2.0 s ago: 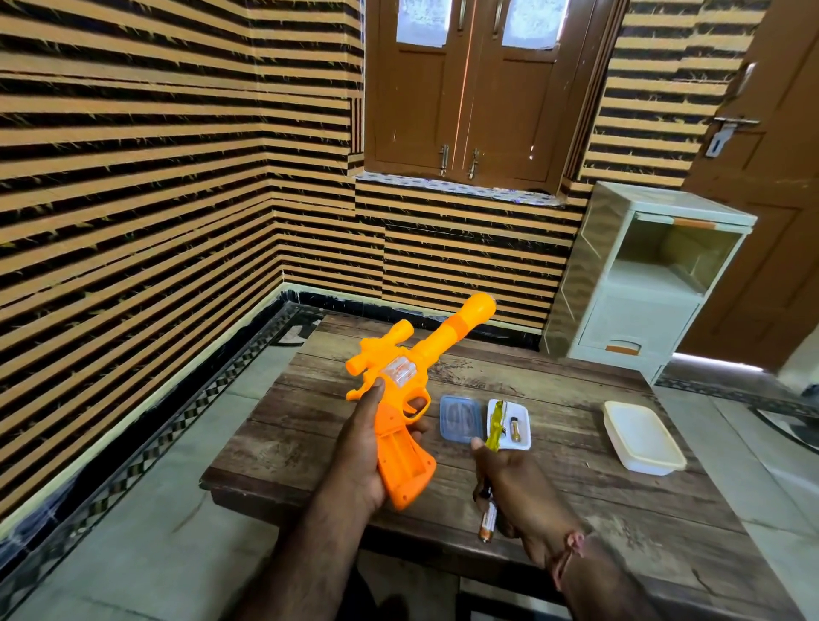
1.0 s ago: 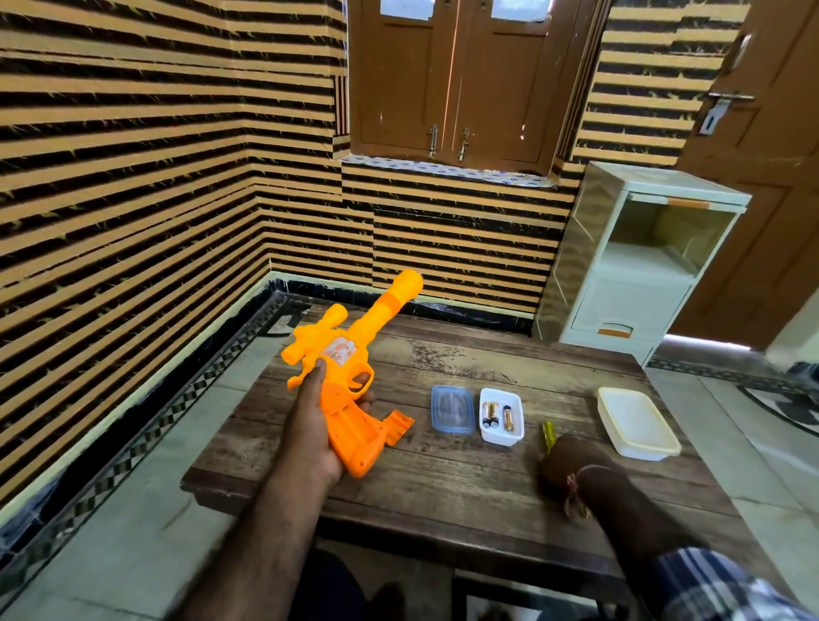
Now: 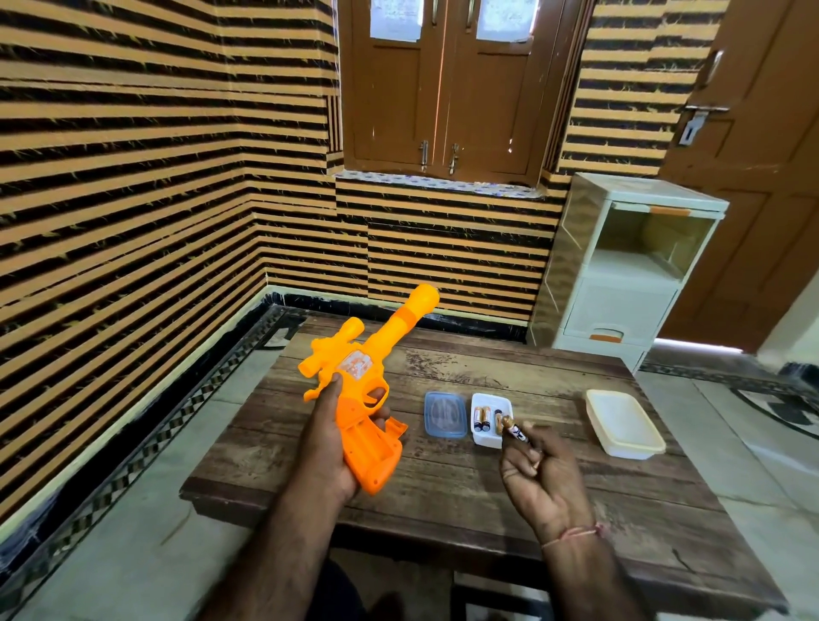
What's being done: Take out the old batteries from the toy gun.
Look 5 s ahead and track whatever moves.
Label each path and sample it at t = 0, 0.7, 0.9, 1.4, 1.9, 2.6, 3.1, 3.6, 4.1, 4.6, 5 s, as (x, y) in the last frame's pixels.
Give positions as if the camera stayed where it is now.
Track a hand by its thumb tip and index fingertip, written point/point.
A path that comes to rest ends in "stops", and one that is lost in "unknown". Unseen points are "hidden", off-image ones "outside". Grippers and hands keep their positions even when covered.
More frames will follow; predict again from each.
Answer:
orange toy gun: (358, 374) (351, 375) (348, 374) (336, 365) (330, 375) (324, 380) (325, 381) (311, 401) (303, 419) stops
bunch of old batteries: (516, 431) (504, 463) (497, 466) hidden hidden hidden hidden hidden hidden hidden hidden
left hand: (338, 373)/(373, 382) (330, 371)/(370, 389) (325, 376)/(367, 390) (325, 370)/(353, 373) (328, 374)/(338, 374) (329, 382)/(334, 383) (330, 387)/(332, 383) (321, 408)/(309, 407) (295, 426)/(288, 438) (284, 419)/(285, 424) (339, 406)/(335, 403)
right hand: (537, 440)/(541, 436) (494, 428)/(488, 426) (483, 423)/(481, 424) (393, 432)/(401, 460) (392, 435)/(406, 463) (387, 439)/(406, 466) (388, 438)/(401, 462) (369, 448)/(377, 472) (359, 453)/(364, 478) (452, 436)/(478, 452) (499, 435)/(508, 459)

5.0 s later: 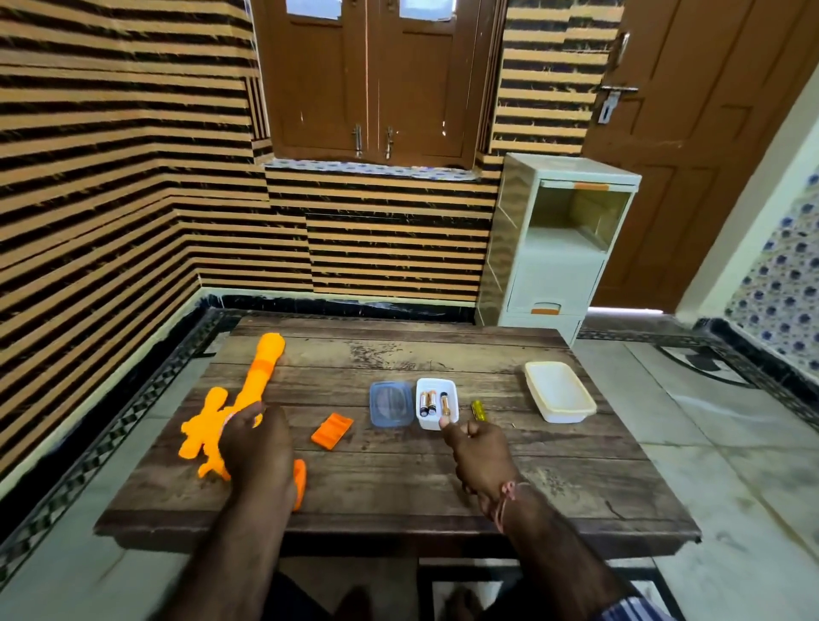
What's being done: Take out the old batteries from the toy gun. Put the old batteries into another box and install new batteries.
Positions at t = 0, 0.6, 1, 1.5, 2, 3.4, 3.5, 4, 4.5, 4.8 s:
large white plastic box: (559, 396) (559, 396) (550, 384) (401, 406) (397, 478) (424, 504) (425, 504) (450, 457) (431, 451) (401, 458)
translucent cream-rimmed lid: (559, 387) (559, 387) (550, 381) (400, 404) (395, 473) (413, 492) (413, 496) (426, 435) (366, 462) (372, 480)
left hand: (271, 410)/(269, 406) (346, 395)/(353, 385) (377, 379)/(382, 376) (378, 371)/(382, 375) (394, 429)/(394, 423) (478, 443)/(446, 408) (479, 445)/(444, 407) (461, 401)/(425, 375) (353, 429)/(364, 416) (394, 421)/(396, 423)
right hand: (442, 418)/(451, 440) (529, 406)/(585, 396) (530, 401)/(575, 402) (418, 417)/(434, 430) (439, 429)/(389, 439) (436, 426)/(400, 426) (435, 425)/(398, 423) (481, 423)/(431, 415) (470, 402)/(422, 408) (427, 396)/(398, 416)

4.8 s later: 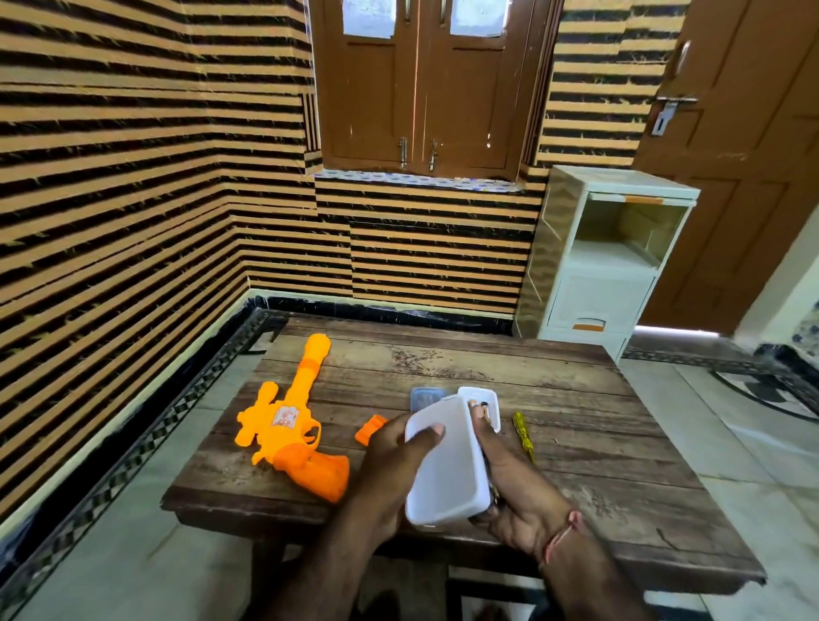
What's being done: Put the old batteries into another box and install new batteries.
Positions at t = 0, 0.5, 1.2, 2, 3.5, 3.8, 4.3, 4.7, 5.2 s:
large white plastic box: (447, 462) (434, 458) (431, 456) (446, 457) (444, 449) (455, 461) (463, 477) (509, 429) (595, 416)
translucent cream-rimmed lid: (416, 482) (425, 515) (426, 484) (428, 448) (440, 442) (454, 457) (463, 471) (509, 426) (595, 409)
left hand: (440, 425)/(441, 427) (407, 458)/(414, 432) (405, 433)/(415, 438) (416, 389)/(421, 417) (421, 401)/(424, 411) (437, 408)/(442, 424) (427, 394)/(442, 441) (433, 375)/(448, 416) (426, 394)/(436, 400)
right hand: (475, 402)/(445, 421) (479, 412)/(484, 434) (452, 391)/(453, 397) (466, 442)/(450, 420) (471, 421)/(449, 436) (476, 403)/(443, 437) (480, 392)/(450, 429) (528, 411)/(513, 451) (610, 401)/(631, 425)

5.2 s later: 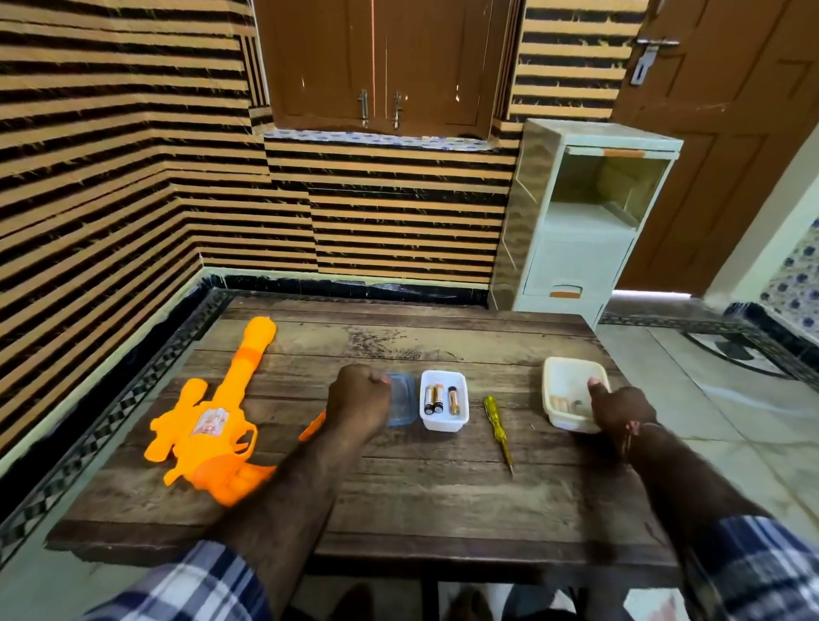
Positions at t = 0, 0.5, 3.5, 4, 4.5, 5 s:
small white plastic box: (444, 399) (432, 397) hidden hidden (371, 500) (365, 471)
copper and black battery: (453, 401) hidden hidden hidden (468, 458) hidden
copper and black battery: (438, 398) (438, 398) hidden hidden (484, 455) hidden
copper and black battery: (430, 399) (430, 399) hidden hidden (495, 436) hidden
right hand: (592, 379)/(613, 404) (451, 374)/(469, 374) (337, 491)/(367, 495) (342, 443)/(397, 499) (524, 361)/(501, 423) (435, 449)/(435, 425)

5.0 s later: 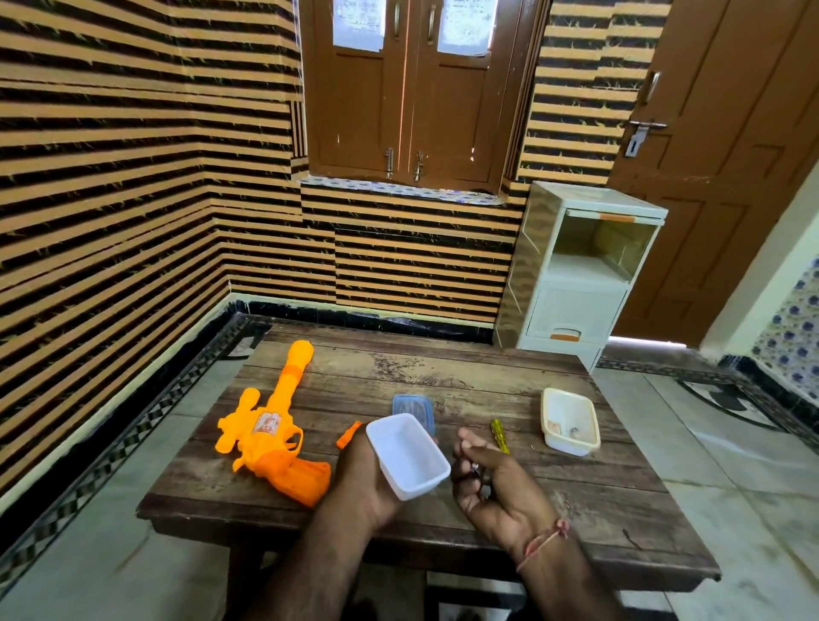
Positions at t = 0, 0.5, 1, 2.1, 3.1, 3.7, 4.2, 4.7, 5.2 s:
orange toy gun: (269, 429) (269, 429) (269, 429) (269, 429) (330, 415) (336, 420) (330, 420) (340, 415) (345, 412)
small white plastic box: (408, 455) (421, 445) (464, 412) (456, 413) stops
copper and black battery: hidden hidden hidden hidden (436, 501) (391, 485) (359, 474) (338, 487) hidden
copper and black battery: hidden hidden hidden hidden (459, 515) (420, 501) hidden hidden hidden
left hand: (395, 427)/(415, 430) (409, 417)/(423, 425) (387, 404)/(407, 416) (221, 398)/(247, 404) (330, 424)/(360, 427) (333, 429)/(364, 432) (327, 431)/(364, 435) (305, 421)/(356, 416) (319, 419)/(378, 424)
right hand: (456, 448)/(455, 431) (439, 447)/(454, 461) (478, 409)/(492, 424) (293, 518)/(321, 473) (431, 477)/(419, 458) (410, 448)/(403, 455) (395, 453)/(397, 460) (359, 453)/(363, 451) (343, 477)/(342, 467)

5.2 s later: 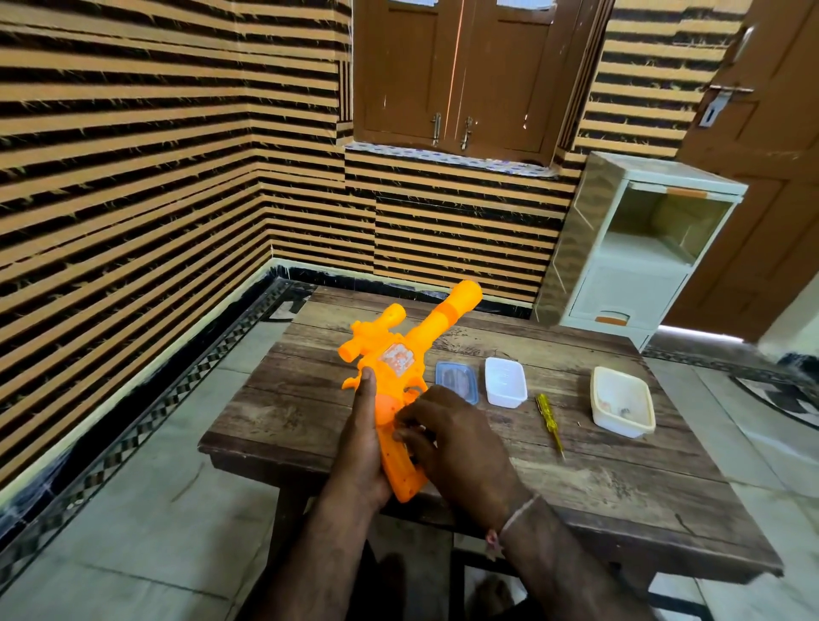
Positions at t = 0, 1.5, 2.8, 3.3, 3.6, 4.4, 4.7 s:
left hand: (374, 372)/(429, 384) (370, 364)/(421, 387) (366, 363)/(417, 396) (366, 358)/(415, 392) (372, 357)/(420, 385) (376, 366)/(428, 388) (368, 365)/(417, 383)
right hand: (398, 429)/(396, 420) (422, 414)/(420, 427) (410, 440)/(413, 439) (392, 454)/(399, 449) (408, 450)/(393, 441) (457, 393)/(451, 391) (453, 403)/(451, 376)

